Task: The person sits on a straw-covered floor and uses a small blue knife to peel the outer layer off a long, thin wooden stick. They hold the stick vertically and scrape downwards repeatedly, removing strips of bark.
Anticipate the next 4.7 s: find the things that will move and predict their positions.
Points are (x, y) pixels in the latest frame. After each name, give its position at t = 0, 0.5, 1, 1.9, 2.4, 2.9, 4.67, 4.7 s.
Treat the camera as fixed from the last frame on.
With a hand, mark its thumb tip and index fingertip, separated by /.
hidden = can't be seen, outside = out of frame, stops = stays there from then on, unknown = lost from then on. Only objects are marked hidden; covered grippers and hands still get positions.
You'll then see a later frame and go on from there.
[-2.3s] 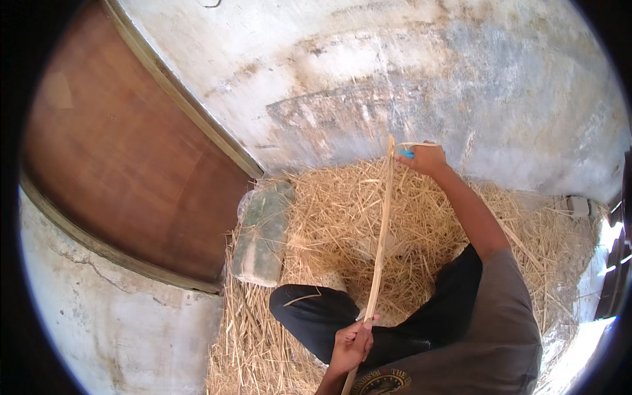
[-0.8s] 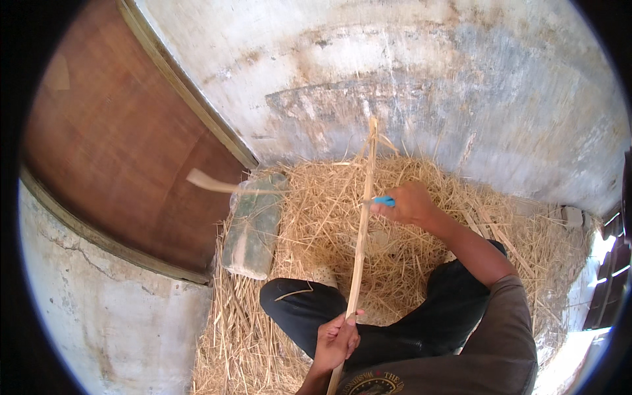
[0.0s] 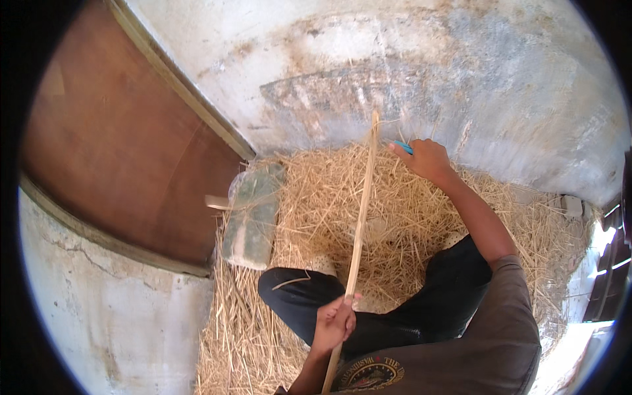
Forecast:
long thin wooden stick: (357, 249) (350, 242) (356, 237) (356, 245) (360, 239) (375, 239) (359, 227) (361, 229)
small blue knife: (404, 147) (370, 203) (374, 202) (373, 209) (389, 162) (407, 138) (376, 205) (378, 202)
left hand: (347, 299)/(360, 296) (344, 296)/(345, 287) (349, 304)/(356, 291) (347, 294)/(360, 291) (350, 308)/(360, 302) (363, 317)/(366, 311) (347, 301)/(357, 309) (347, 300)/(357, 308)
right hand: (391, 149)/(420, 163) (358, 220)/(386, 210) (364, 203)/(388, 194) (363, 223)/(397, 216) (375, 168)/(405, 178) (393, 139)/(415, 148) (366, 215)/(393, 203) (367, 217)/(393, 204)

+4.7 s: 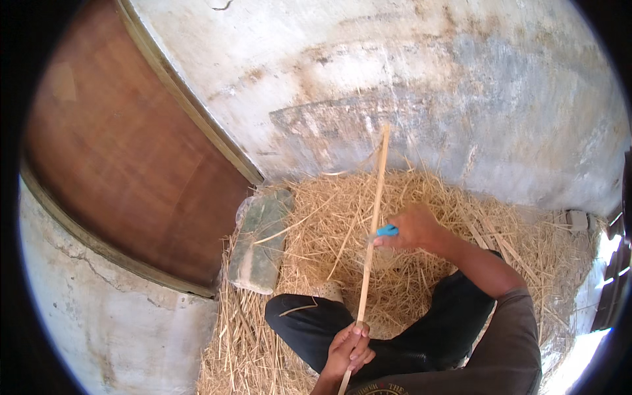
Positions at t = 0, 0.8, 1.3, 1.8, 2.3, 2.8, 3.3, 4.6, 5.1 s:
long thin wooden stick: (369, 259) (379, 258) (374, 263) (355, 258) (358, 258) (396, 257) (363, 253) (380, 267) (377, 270)
small blue knife: (386, 232) (415, 144) (411, 169) (383, 247) (379, 220) (398, 212) (416, 205) (413, 167) (415, 181)
left hand: (355, 327)/(365, 334) (358, 341)/(364, 352) (355, 340)/(358, 349) (335, 336)/(349, 344) (362, 347)/(351, 345) (371, 379)/(368, 373) (351, 320)/(356, 338) (371, 340)/(369, 350) (365, 329)/(366, 345)
right hand: (375, 247)/(400, 233) (405, 146)/(427, 151) (405, 153)/(421, 179) (373, 259)/(397, 250) (368, 234)/(396, 223) (421, 134)/(435, 147) (407, 212)/(428, 216) (402, 173)/(423, 173) (407, 169)/(427, 191)

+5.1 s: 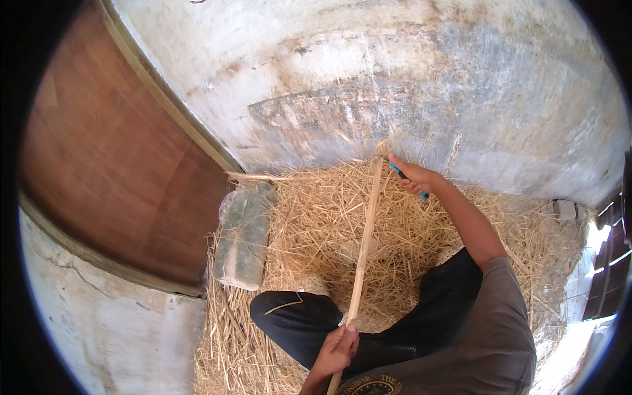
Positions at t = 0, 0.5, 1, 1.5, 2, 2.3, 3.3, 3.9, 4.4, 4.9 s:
long thin wooden stick: (361, 265) (341, 266) (346, 267) (366, 266) (340, 256) (343, 259) (364, 261) (334, 269) (335, 267) (342, 265)
small blue knife: (399, 172) (361, 233) (371, 206) (401, 156) (358, 241) (363, 215) (398, 136) (378, 206) (354, 243) (362, 222)
left hand: (352, 326)/(354, 341) (337, 319)/(341, 337) (336, 317)/(340, 338) (351, 333)/(354, 350) (332, 319)/(336, 339) (335, 323)/(339, 343) (348, 333)/(352, 353) (330, 324)/(334, 342) (333, 327)/(337, 345) (340, 329)/(340, 346)
right hand: (390, 159)/(411, 181) (351, 242)/(377, 233) (356, 225)/(382, 220) (373, 179)/(397, 187) (349, 255)/(373, 243) (353, 220)/(382, 216) (391, 141)/(412, 143) (365, 211)/(387, 215) (347, 254)/(367, 241) (350, 231)/(374, 221)

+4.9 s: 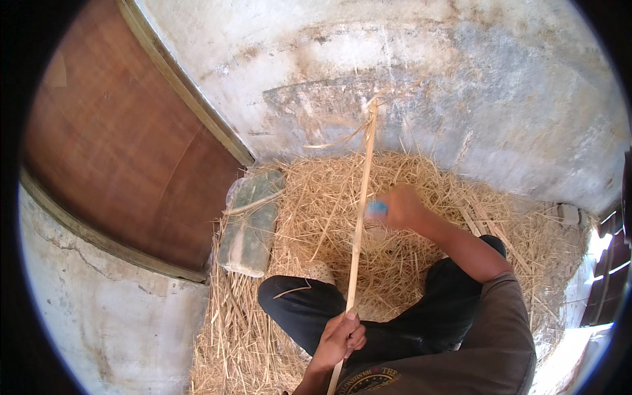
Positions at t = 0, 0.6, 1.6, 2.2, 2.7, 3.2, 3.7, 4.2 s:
long thin wooden stick: (357, 249) (360, 245) (359, 244) (353, 241) (362, 246) (382, 249) (355, 252) (356, 252)
small blue knife: (376, 208) (385, 185) (381, 224) (368, 224) (381, 204) (419, 141) (375, 221) (381, 197)
left hand: (352, 314)/(351, 331) (355, 318)/(354, 335) (350, 308)/(355, 323) (348, 308)/(352, 318) (357, 321)/(360, 326) (371, 329)/(370, 335) (353, 318)/(357, 324) (351, 317)/(351, 325)
right hand: (365, 216)/(387, 208) (374, 194)/(398, 190) (372, 234)/(392, 229) (359, 236)/(381, 223) (369, 221)/(392, 209) (406, 144)/(426, 148) (366, 230)/(394, 224) (369, 209)/(395, 205)

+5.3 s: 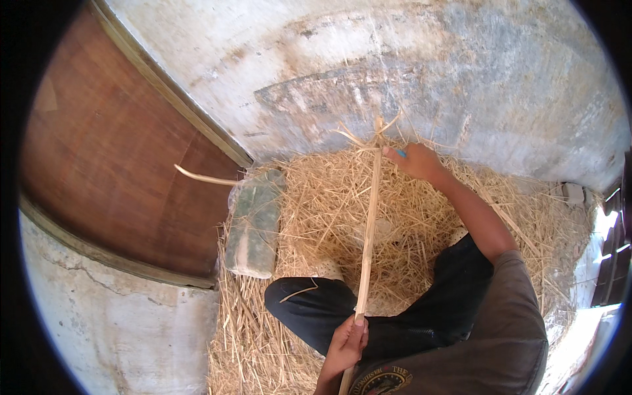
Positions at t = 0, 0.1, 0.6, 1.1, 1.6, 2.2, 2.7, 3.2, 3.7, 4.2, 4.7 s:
long thin wooden stick: (367, 255) (360, 257) (354, 247) (380, 258) (362, 252) (374, 251) (366, 246) (372, 254) (361, 257) (373, 257) (371, 255)
small blue knife: (400, 153) (392, 182) (373, 219) (409, 145) (383, 208) (403, 163) (388, 182) (396, 179) (388, 187) (398, 152) (402, 176)
left hand: (361, 319)/(367, 331) (356, 316)/(363, 330) (355, 317)/(358, 329) (378, 329)/(374, 333) (362, 319)/(365, 331) (371, 330)/(371, 339) (367, 324)/(368, 332) (370, 332)/(368, 340) (366, 328)/(363, 336) (372, 337)/(370, 342) (366, 320)/(370, 331)
right hand: (383, 157)/(413, 169) (377, 189)/(412, 194) (365, 224)/(393, 216) (394, 147)/(420, 154) (373, 223)/(401, 212) (385, 168)/(412, 180) (372, 215)/(396, 205) (382, 181)/(409, 184) (376, 202)/(405, 194) (387, 156)/(413, 158) (385, 186)/(411, 190)

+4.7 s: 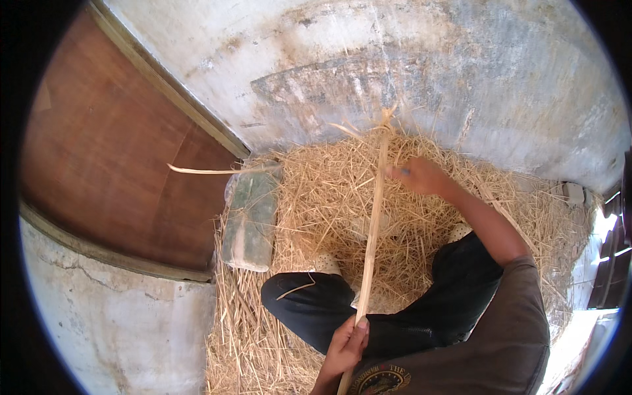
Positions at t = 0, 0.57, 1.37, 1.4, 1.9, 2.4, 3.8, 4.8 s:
long thin wooden stick: (370, 253) (370, 255) (367, 257) (373, 259) (324, 241) (306, 153) (361, 172) (349, 202)
small blue knife: (403, 171) (391, 165) (394, 165) (405, 150) (402, 180) (401, 178) (410, 162) (369, 222)
left hand: (364, 320)/(367, 330) (362, 324)/(357, 333) (364, 327)/(357, 336) (366, 329)/(359, 338) (327, 269)/(339, 275) (314, 184)/(332, 189) (353, 255)/(355, 272) (359, 271)/(356, 276)
right hand: (386, 181)/(412, 185) (374, 188)/(406, 188) (383, 168)/(411, 176) (389, 155)/(416, 165) (390, 185)/(414, 191) (389, 184)/(407, 192) (394, 168)/(404, 144) (361, 239)/(388, 217)

